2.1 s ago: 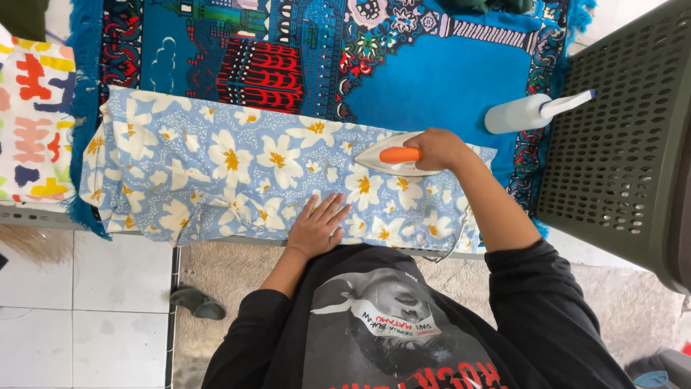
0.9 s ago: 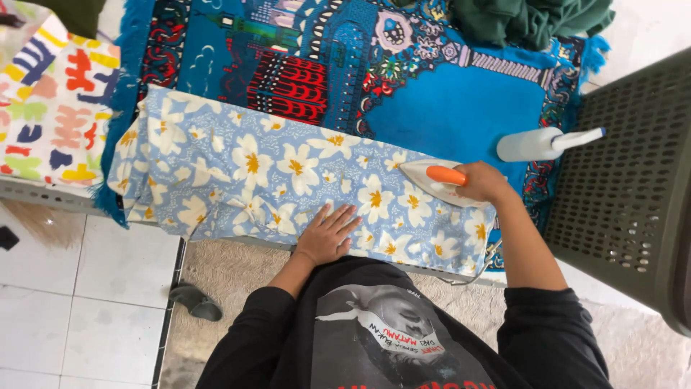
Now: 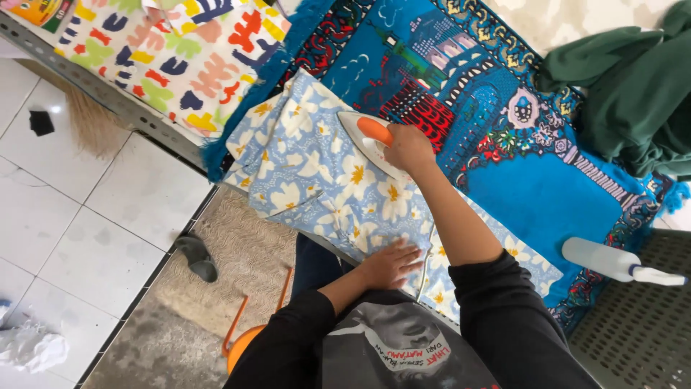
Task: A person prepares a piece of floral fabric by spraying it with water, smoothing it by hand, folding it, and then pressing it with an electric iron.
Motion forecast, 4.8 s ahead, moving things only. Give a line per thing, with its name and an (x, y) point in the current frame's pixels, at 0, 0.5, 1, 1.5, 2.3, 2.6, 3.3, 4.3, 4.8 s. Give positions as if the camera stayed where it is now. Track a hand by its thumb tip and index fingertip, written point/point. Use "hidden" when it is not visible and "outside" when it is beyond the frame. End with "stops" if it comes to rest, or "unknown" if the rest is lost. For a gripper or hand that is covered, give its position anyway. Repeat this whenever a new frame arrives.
white iron with orange handle: (374, 140) (348, 118) (331, 96) (445, 199) (536, 273) (471, 226) (334, 97) (424, 183) (543, 264)
left hand: (410, 279)/(426, 262) (332, 167)/(331, 145) (311, 136)/(300, 106) (314, 142)/(305, 108) (308, 154)/(296, 119) (295, 179)/(284, 148) (284, 177)/(278, 146) (290, 181)/(284, 147) (300, 184)/(291, 151)
right hand: (389, 151)/(388, 137) (366, 131)/(364, 117) (344, 109)/(344, 95) (462, 211)/(459, 203) (546, 284)/(544, 271) (483, 237)/(481, 224) (345, 110)/(349, 97) (436, 199)/(436, 186) (554, 276)/(559, 279)

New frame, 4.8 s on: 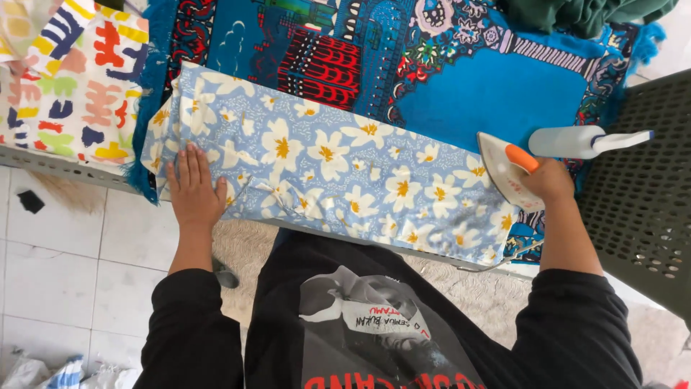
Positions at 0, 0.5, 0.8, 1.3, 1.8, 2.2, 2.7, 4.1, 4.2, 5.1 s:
white iron with orange handle: (512, 169) (513, 167) (392, 186) (397, 195) (478, 218) (454, 216) (293, 163) (288, 151) (296, 157) (501, 302)
left hand: (223, 177)/(200, 148) (297, 221)/(304, 200) (293, 222)/(303, 205) (293, 222)/(302, 201) (292, 221)/(301, 199) (286, 219)/(281, 189) (260, 218)/(265, 198) (213, 210)/(206, 190) (212, 210)/(205, 189) (258, 221)/(253, 198)
right hand: (525, 177)/(531, 179) (515, 174)/(520, 178) (399, 202)/(400, 190) (403, 212)/(408, 200) (477, 229)/(490, 230) (451, 231)/(460, 220) (281, 179)/(298, 168) (271, 170)/(285, 155) (281, 176)/(293, 161) (505, 305)/(508, 312)

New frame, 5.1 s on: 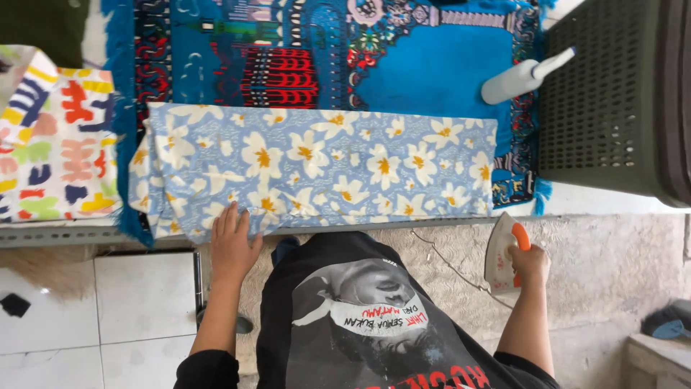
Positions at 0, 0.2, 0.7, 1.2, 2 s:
white iron with orange handle: (507, 252) (532, 210) (544, 183) stops
left hand: (258, 233)/(248, 213) (270, 230)/(267, 213) (275, 234)/(282, 227) (276, 235)/(277, 220) (249, 218)/(253, 205)
right hand: (511, 249)/(516, 255) (533, 222)/(541, 223) (536, 188)/(549, 191) (483, 211)/(501, 212) (276, 197)/(271, 197)

